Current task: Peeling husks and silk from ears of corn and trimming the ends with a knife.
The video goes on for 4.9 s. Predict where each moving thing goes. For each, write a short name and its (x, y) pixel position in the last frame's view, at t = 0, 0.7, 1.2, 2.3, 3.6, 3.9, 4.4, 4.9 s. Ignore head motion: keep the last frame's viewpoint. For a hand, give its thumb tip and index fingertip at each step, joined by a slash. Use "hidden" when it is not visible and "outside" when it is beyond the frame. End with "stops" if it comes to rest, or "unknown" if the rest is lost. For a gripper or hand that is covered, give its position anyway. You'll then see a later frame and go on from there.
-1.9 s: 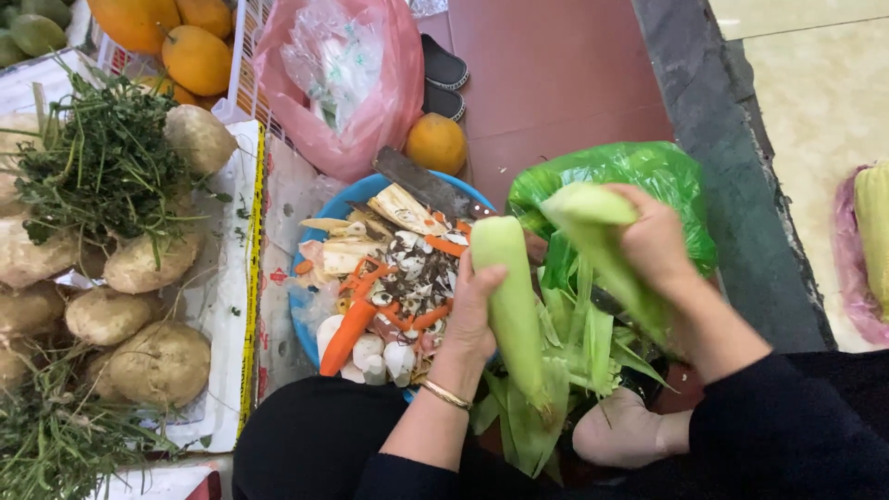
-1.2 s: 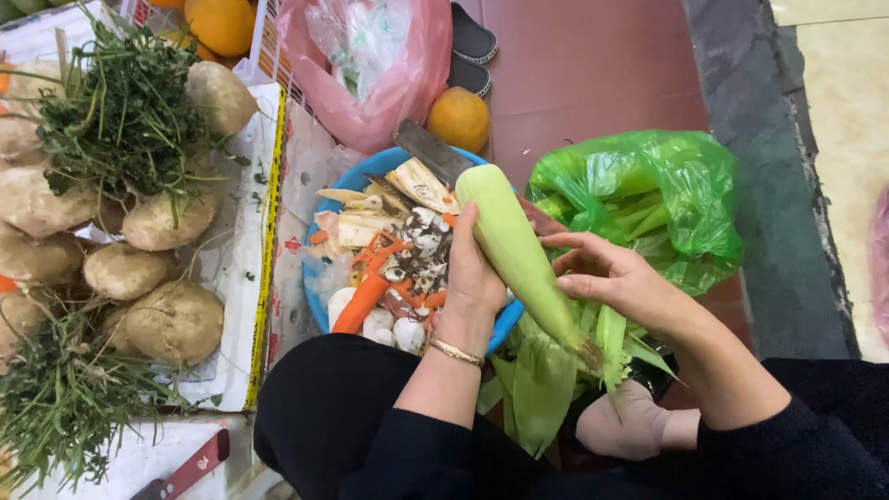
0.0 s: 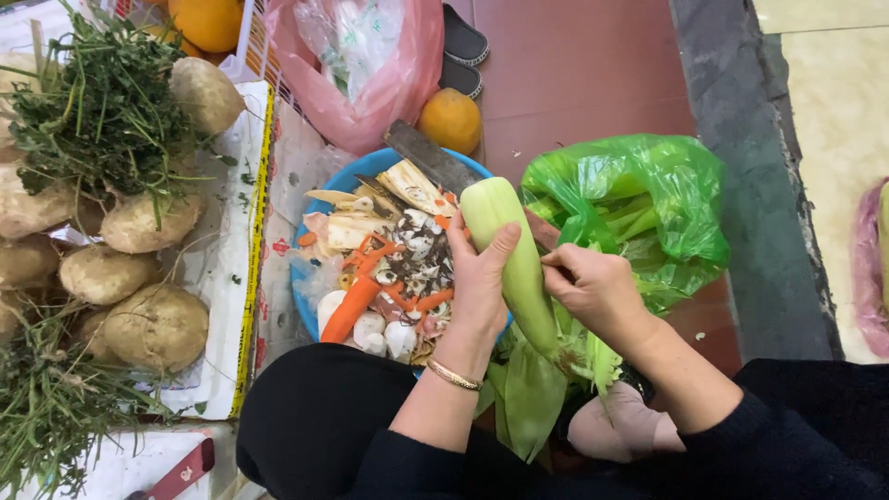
ear of corn: (514, 267) (523, 273) (520, 275) (546, 321) (507, 279) (509, 278) (509, 276) (506, 271)
corn husk piece: hidden hidden hidden (603, 194) (576, 280) hidden hidden hidden
left hand: (520, 220)/(466, 203) (523, 225)/(484, 206) (519, 226)/(479, 205) (569, 279)/(554, 232) (464, 219)/(510, 213) (484, 205)/(516, 209) (493, 210)/(493, 192) (458, 216)/(511, 211)
right hand: (545, 267)/(546, 266) (545, 243)/(547, 242) (541, 263)/(545, 255) (622, 181)/(626, 195) (590, 255)/(589, 248) (541, 296)/(537, 249) (551, 296)/(537, 253) (544, 287)/(539, 267)

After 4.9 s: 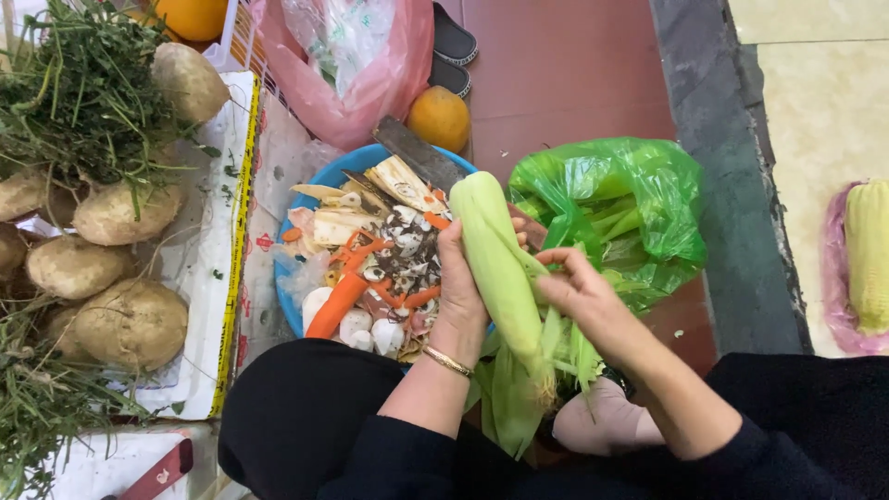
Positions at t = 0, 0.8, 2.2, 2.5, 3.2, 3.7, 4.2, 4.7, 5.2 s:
ear of corn: (500, 267) (543, 305) (501, 266) (507, 273) (533, 284) (565, 304) (498, 271) stops
corn husk piece: hidden (614, 208) (637, 268) stops
corn husk piece: hidden hidden hidden hidden (562, 249) (688, 159) (695, 266) (649, 292) (649, 292)
left hand: (453, 211)/(505, 207) (568, 266)/(550, 224) (457, 220)/(506, 215) (456, 224)/(505, 224) (477, 218)/(530, 221) (585, 312)/(587, 243) (478, 230)/(529, 224) (455, 223)/(497, 234) (446, 220)/(507, 231)
right hand: (539, 282)/(533, 263) (712, 94)/(692, 135) (540, 291)/(536, 263) (551, 291)/(540, 262) (562, 261)/(568, 275) (787, 40)/(767, 92) (658, 216)/(666, 206) (530, 311)/(534, 265) (529, 309)/(529, 274)

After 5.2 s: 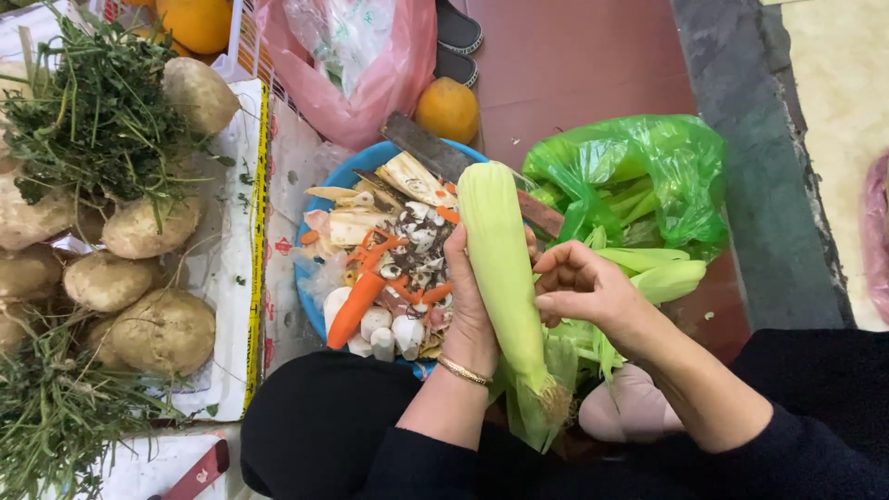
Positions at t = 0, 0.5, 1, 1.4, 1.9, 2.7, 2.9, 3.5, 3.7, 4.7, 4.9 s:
ear of corn: (504, 275) (503, 276) (524, 259) (514, 270) (508, 274) (504, 276) (511, 276) (518, 273) (513, 285) (575, 267) (582, 272)
left hand: (452, 220)/(514, 228) (446, 217)/(521, 226) (491, 213)/(496, 192) (470, 225)/(503, 221) (447, 225)/(525, 232) (444, 223)/(513, 208) (449, 222)/(524, 230) (472, 219)/(526, 232) (479, 221)/(528, 230) (567, 269)/(560, 229) (566, 277)/(564, 238)
right hand: (541, 305)/(540, 269) (538, 306)/(536, 271) (525, 316)/(548, 236) (541, 324)/(546, 257) (551, 313)/(545, 265) (548, 307)/(543, 269) (541, 302)/(546, 269) (529, 306)/(549, 271) (540, 285)/(550, 268) (581, 302)/(583, 250) (595, 299)/(598, 258)

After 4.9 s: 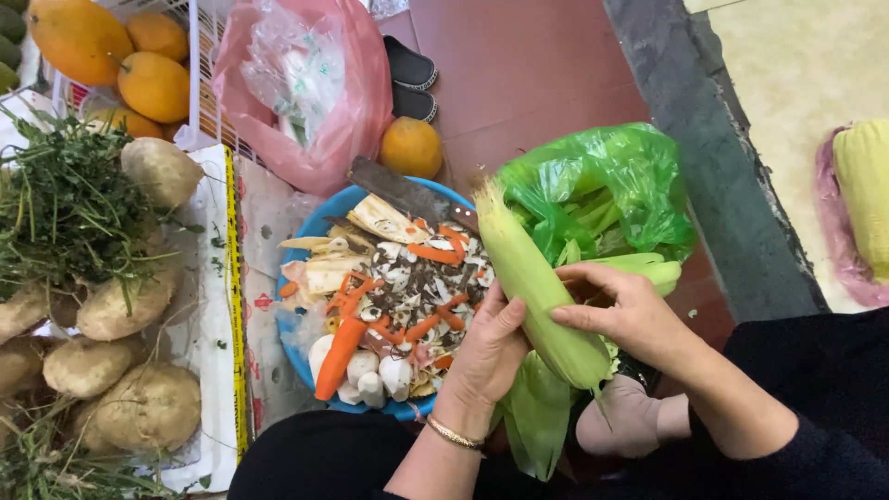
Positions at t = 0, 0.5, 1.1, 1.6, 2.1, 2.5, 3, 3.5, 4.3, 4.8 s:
ear of corn: (539, 292) (542, 296) (537, 294) (519, 288) (499, 286) (452, 267) (467, 261) (479, 259) (481, 258) (493, 269)
corn husk piece: hidden hidden hidden (560, 272) (558, 286) (572, 316) hidden hidden hidden hidden
left hand: (523, 299)/(520, 259) (545, 312)/(528, 269) (553, 317)/(525, 270) (530, 301)/(507, 263) (490, 278)/(480, 263) (427, 268)/(436, 250) (489, 275)/(456, 240) (514, 282)/(472, 239) (513, 283)/(468, 246) (501, 284)/(479, 236)
right hand: (553, 316)/(554, 274) (544, 281)/(548, 251) (563, 281)/(546, 262) (571, 270)/(570, 264) (567, 261)/(572, 271) (625, 348)/(629, 359) (502, 313)/(518, 273) (512, 302)/(532, 268) (512, 300)/(525, 283) (525, 294)/(541, 291)

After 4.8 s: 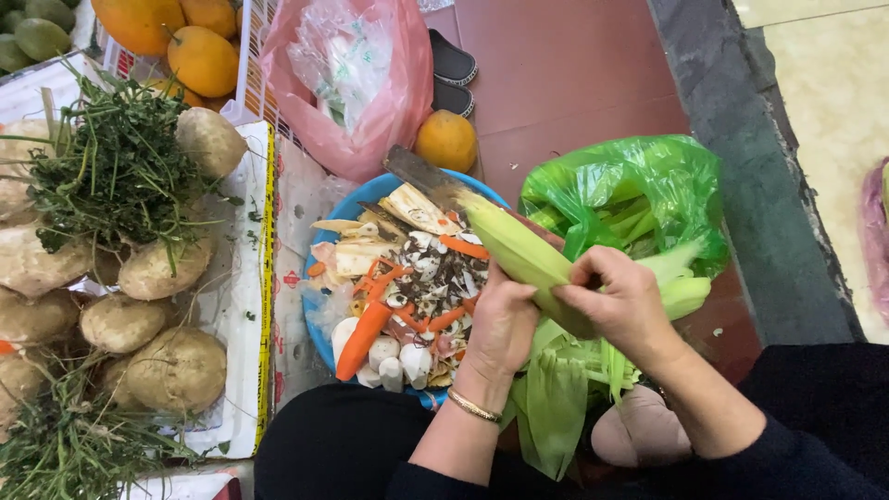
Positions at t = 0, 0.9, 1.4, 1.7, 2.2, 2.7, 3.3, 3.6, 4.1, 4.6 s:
ear of corn: (531, 264) (555, 274) (558, 287) (563, 276) (549, 270) (565, 295) (563, 302) (517, 281) (450, 254) (506, 269)
corn husk piece: hidden hidden hidden hidden (542, 284) (570, 292) (564, 281) (568, 301) (584, 360) (634, 410)
left hand: (541, 279)/(518, 231) (579, 312)/(546, 244) (580, 311)/(543, 237) (588, 318)/(561, 251) (582, 295)/(546, 250) (578, 317)/(542, 239) (515, 259)/(538, 238) (471, 235)/(488, 235) (415, 226)/(417, 213) (452, 228)/(492, 226)
right hand: (560, 292)/(576, 290) (566, 294)/(579, 284) (579, 286)/(590, 272) (566, 275)/(586, 267) (566, 292)/(570, 297) (632, 226)/(632, 230) (562, 258)/(559, 257) (619, 246)/(605, 275) (664, 335)/(629, 306) (576, 342)/(543, 273)

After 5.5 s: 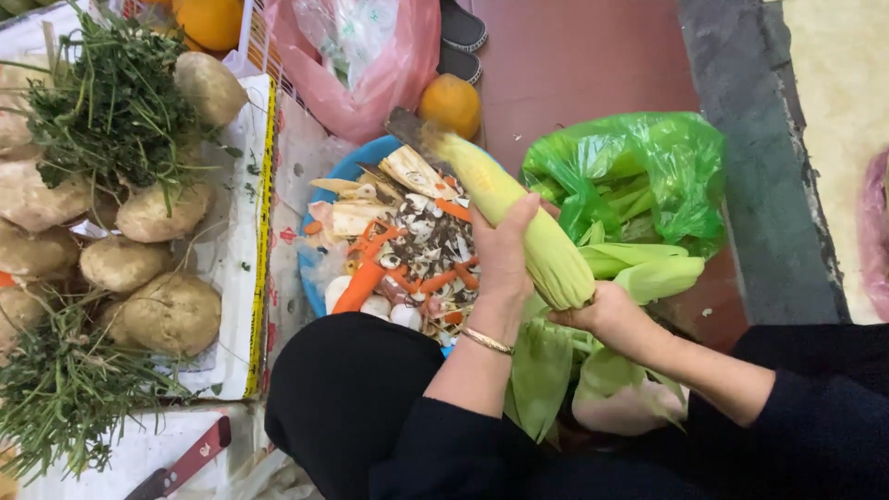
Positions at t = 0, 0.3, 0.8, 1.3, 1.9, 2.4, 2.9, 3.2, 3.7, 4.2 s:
ear of corn: (518, 222) (499, 210) (510, 241) (535, 263) (537, 293) (528, 320) (540, 321) (541, 318) (551, 315) (522, 342)
knife with brown wooden handle: hidden hidden hidden (697, 303) (687, 277) (699, 323) (616, 319) (604, 315) (606, 304) (639, 330)
left hand: (531, 192)/(500, 184) (483, 179)/(487, 183) (504, 207)/(498, 190) (545, 231)/(530, 190) (561, 245)/(540, 199) (584, 291)/(560, 244) (576, 309)/(568, 269) (569, 315)/(557, 288) (573, 313)/(574, 277) (572, 312)/(574, 269)
right hand: (562, 328)/(558, 304) (547, 370)/(551, 330) (691, 312)/(692, 304) (688, 307)/(682, 295) (704, 298)/(686, 282) (689, 286)/(682, 241) (607, 295)/(586, 255) (591, 302)/(581, 276) (595, 285)/(589, 264) (622, 307)/(589, 259)

